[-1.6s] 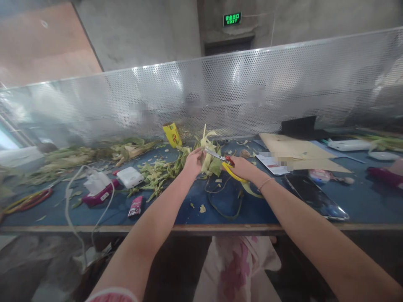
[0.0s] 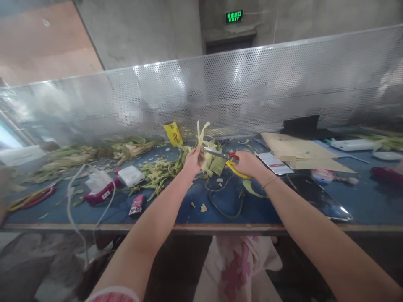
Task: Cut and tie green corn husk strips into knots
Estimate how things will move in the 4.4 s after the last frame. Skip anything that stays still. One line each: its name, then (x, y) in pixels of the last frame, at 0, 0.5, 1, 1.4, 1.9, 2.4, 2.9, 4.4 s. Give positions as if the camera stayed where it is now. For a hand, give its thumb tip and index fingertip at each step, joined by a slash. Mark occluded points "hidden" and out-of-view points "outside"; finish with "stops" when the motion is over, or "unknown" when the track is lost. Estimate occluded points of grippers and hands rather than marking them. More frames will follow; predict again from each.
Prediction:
scissors with red and yellow handles: (230, 159) (230, 157) (230, 158) (230, 159) (231, 160) (232, 160) (235, 152) (240, 169)
narrow corn husk strips: (201, 144) (205, 146) (207, 147) (208, 147) (210, 149) (204, 150) (203, 142) (228, 152)
left hand: (200, 148)/(201, 148) (202, 152)/(202, 148) (204, 153)/(204, 148) (206, 153)/(205, 149) (207, 155)/(208, 150) (201, 151)/(198, 149) (206, 148)/(206, 150) (219, 161)/(219, 163)
right hand: (226, 165)/(233, 161) (232, 163)/(235, 159) (232, 164)/(235, 160) (232, 164)/(235, 162) (235, 166)/(239, 165) (236, 165)/(241, 164) (230, 156)/(237, 159) (234, 144)/(233, 152)

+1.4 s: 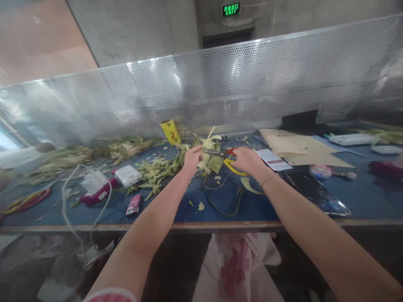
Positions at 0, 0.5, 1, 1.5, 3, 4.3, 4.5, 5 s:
scissors with red and yellow handles: (227, 156) (228, 157) (230, 157) (232, 149) (237, 166) stops
narrow corn husk strips: (206, 145) (208, 146) (202, 147) (200, 140) (226, 149) (225, 155) (223, 156) (218, 149)
left hand: (203, 151)/(203, 147) (205, 152)/(205, 148) (198, 149)/(196, 147) (203, 146)/(204, 148) (217, 159)/(217, 160) (217, 155)/(218, 153) (212, 151)/(219, 155) (205, 148)/(210, 153)
right hand: (230, 162)/(233, 159) (233, 163)/(237, 162) (234, 163)/(240, 162) (228, 154)/(235, 156) (231, 142)/(230, 149) (229, 149)/(226, 155) (230, 153)/(224, 158) (220, 151)/(227, 152)

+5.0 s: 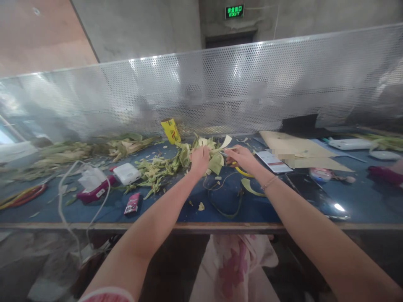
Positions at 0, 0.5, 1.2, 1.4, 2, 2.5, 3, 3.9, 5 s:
narrow corn husk strips: (219, 149) (220, 150) (221, 153) (223, 153) (228, 154) (228, 152) (231, 151) (224, 157) (230, 149)
right hand: (222, 151)/(228, 153) (222, 157)/(229, 147) (224, 154)/(224, 153) (223, 153)/(223, 154) (224, 151)/(226, 156) (229, 149)/(228, 152) (237, 140)/(235, 146) (226, 160)/(223, 160) (227, 151)/(229, 153)

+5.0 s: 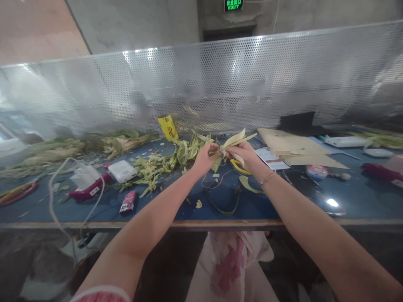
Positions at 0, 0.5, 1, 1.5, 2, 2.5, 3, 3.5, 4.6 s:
narrow corn husk strips: (228, 146) (228, 145) (229, 141) (223, 142) (223, 141) (225, 141) (223, 140) (221, 141) (221, 142)
left hand: (221, 155)/(218, 150) (216, 151)/(214, 150) (218, 153)/(215, 151) (211, 143)/(212, 148) stops
right hand: (225, 148)/(227, 150) (228, 148)/(228, 143) (235, 137)/(248, 121) (234, 139)/(235, 141) (237, 138)/(238, 140) (239, 137)/(240, 140) (239, 136)/(240, 139) (233, 142)/(233, 145) (227, 143)/(233, 141)

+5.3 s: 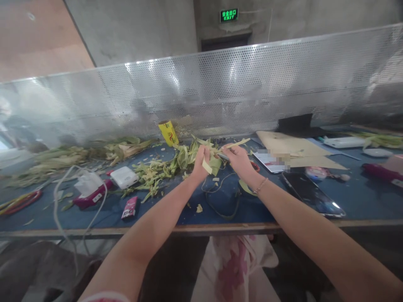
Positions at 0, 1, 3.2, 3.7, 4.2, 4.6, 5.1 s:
narrow corn husk strips: (222, 150) (220, 151) (220, 154) (227, 151) (227, 151) stops
wide corn husk leaf: hidden hidden (202, 147) (204, 153) (206, 152) (207, 151) (210, 155)
left hand: (211, 148)/(210, 155) (216, 148)/(216, 157) (212, 146)/(218, 157) (213, 153)/(212, 155) unknown
right hand: (222, 148)/(221, 153) (218, 156)/(220, 161) (218, 157)/(220, 158) (222, 151)/(226, 151) (222, 149)/(226, 151) (218, 155)/(224, 155) (220, 154)/(217, 154)

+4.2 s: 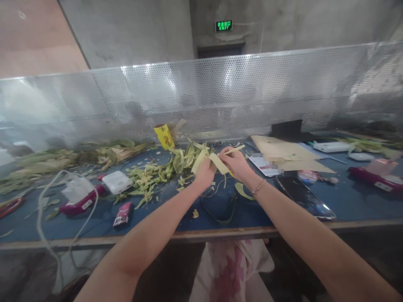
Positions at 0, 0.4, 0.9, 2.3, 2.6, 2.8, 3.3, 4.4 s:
narrow corn husk strips: (224, 155) (226, 157) (226, 157) (229, 154) (230, 154) (230, 152) (232, 153) (222, 160)
right hand: (218, 154)/(223, 155) (215, 159)/(220, 159) (217, 158)/(213, 158) (220, 155)/(221, 157) (225, 154)/(227, 152) (225, 153)/(226, 152) (226, 155)/(225, 155) (217, 159)/(222, 159)

